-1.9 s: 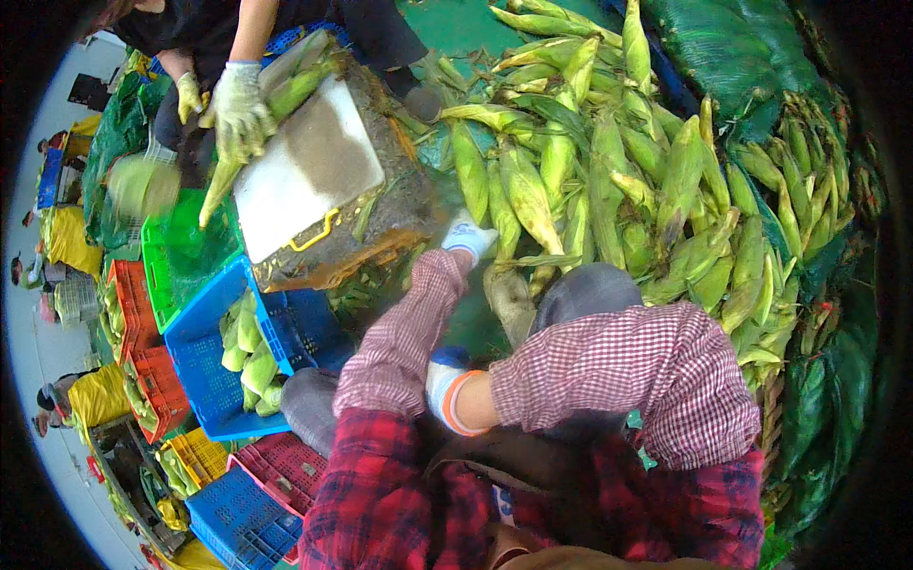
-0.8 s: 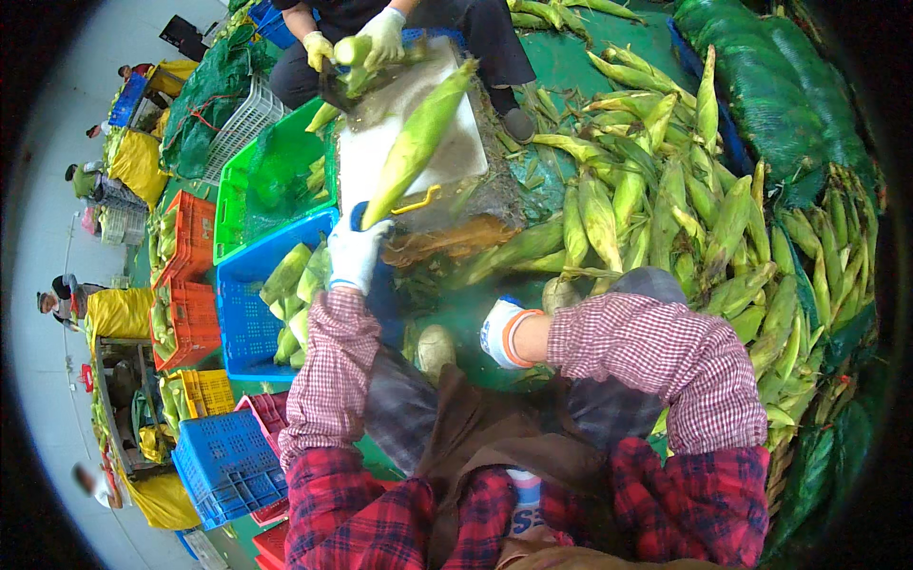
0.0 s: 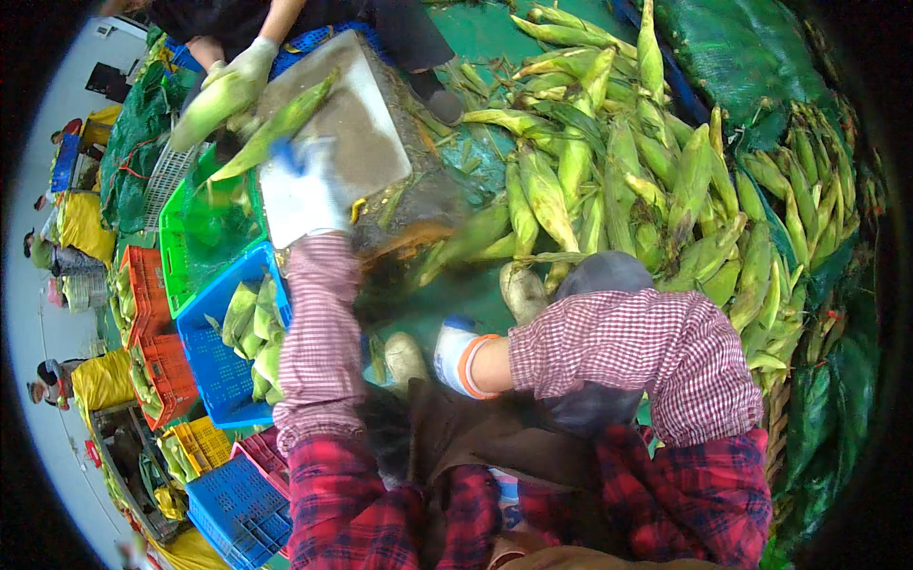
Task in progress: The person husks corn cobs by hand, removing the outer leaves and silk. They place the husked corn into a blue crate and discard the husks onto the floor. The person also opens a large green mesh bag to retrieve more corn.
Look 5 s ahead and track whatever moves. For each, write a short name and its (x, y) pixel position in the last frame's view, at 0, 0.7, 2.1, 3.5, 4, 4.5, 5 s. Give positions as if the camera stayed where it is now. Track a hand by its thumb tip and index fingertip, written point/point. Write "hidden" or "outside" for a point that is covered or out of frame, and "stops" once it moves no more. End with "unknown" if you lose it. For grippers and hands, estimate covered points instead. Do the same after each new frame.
green corn cob in husk: (278, 125) (283, 81) (283, 81) hidden hidden hidden hidden
pale green corn cob in husk: (545, 197) (512, 177) (330, 168) (278, 86) (278, 86) (278, 86) hidden
green corn cob in husk: (521, 207) (521, 207) (521, 207) (418, 137) (302, 133) (278, 83) (278, 83)
dark green corn cob in husk: (468, 239) (468, 239) (468, 239) (468, 239) (468, 239) (468, 239) (500, 223)
left hand: (327, 145)/(312, 141) (513, 199)/(515, 188) (326, 208)/(293, 167) (389, 244)/(363, 196) (276, 227)/(238, 197) (477, 253)/(478, 237) (479, 247)/(469, 233)
right hand: (478, 383)/(466, 365) (481, 390)/(469, 387) (481, 373)/(473, 365) (461, 356)/(451, 350) (476, 374)/(470, 366) (479, 392)/(466, 375) (488, 398)/(481, 382)

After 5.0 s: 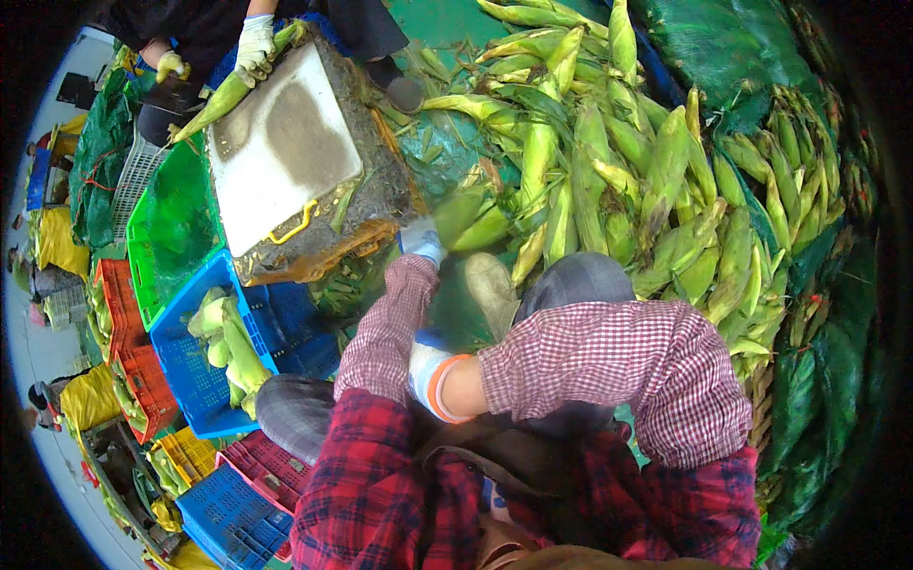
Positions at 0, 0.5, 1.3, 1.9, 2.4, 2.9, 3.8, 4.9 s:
dark green corn cob in husk: (456, 215) (437, 250) (218, 166) (174, 155) (174, 155) (174, 155) (174, 155) hidden
plump corn cob in husk: (666, 168) (666, 168) (666, 168) (650, 146) (632, 169) (447, 105) (294, 122) (236, 79)
long corn cob in husk: (589, 174) (589, 174) (589, 174) (589, 174) (589, 174) (589, 174) (589, 174) (673, 195)
left hand: (436, 242)/(425, 228) (406, 294)/(378, 240) (259, 198)/(219, 173) (292, 227)/(263, 198) (375, 250)/(344, 185) (412, 212)/(374, 136) (282, 169)/(246, 135) (550, 260)/(492, 137)
right hand: (452, 402)/(444, 385) (418, 379)/(409, 371) (378, 390)/(354, 357) (621, 180)/(657, 178) (674, 218)/(626, 214) (630, 154)/(569, 174) (587, 221)/(617, 204) (765, 208)/(765, 157)

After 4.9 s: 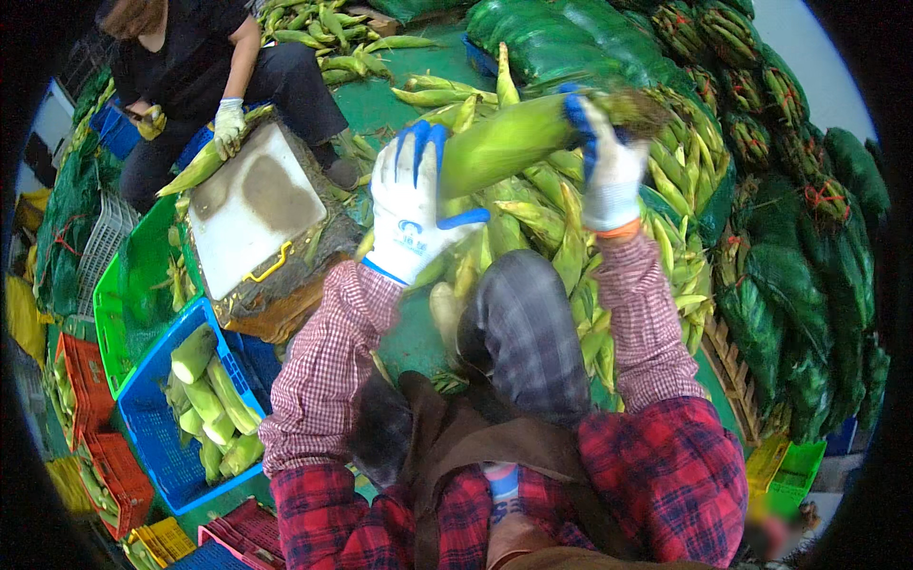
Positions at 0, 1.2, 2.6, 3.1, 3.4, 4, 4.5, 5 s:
long corn cob in husk: (525, 137) (305, 205) (290, 131) (290, 131) (290, 131) (290, 131) hidden hidden
green corn cob in husk: hidden (633, 242) (276, 173) (292, 209) (287, 207) (277, 209) (278, 148) (278, 148)
corn cob with ragged brown end: hidden hidden (628, 285) (628, 285) (630, 281) (663, 222) (451, 169) (281, 203)
left hand: (475, 209)/(432, 129) (282, 248)/(267, 205) (272, 225)/(240, 188) (271, 256)/(253, 211) (267, 252)/(251, 208) (344, 184)/(328, 137) (407, 216)/(395, 150) (274, 240)/(253, 201)
right hand: (579, 124)/(568, 101) (630, 268)/(632, 270) (618, 280)/(631, 284) (614, 275)/(629, 286) (620, 284)/(628, 275) (691, 244)/(697, 221) (476, 185)/(478, 161) (581, 303)/(589, 303)

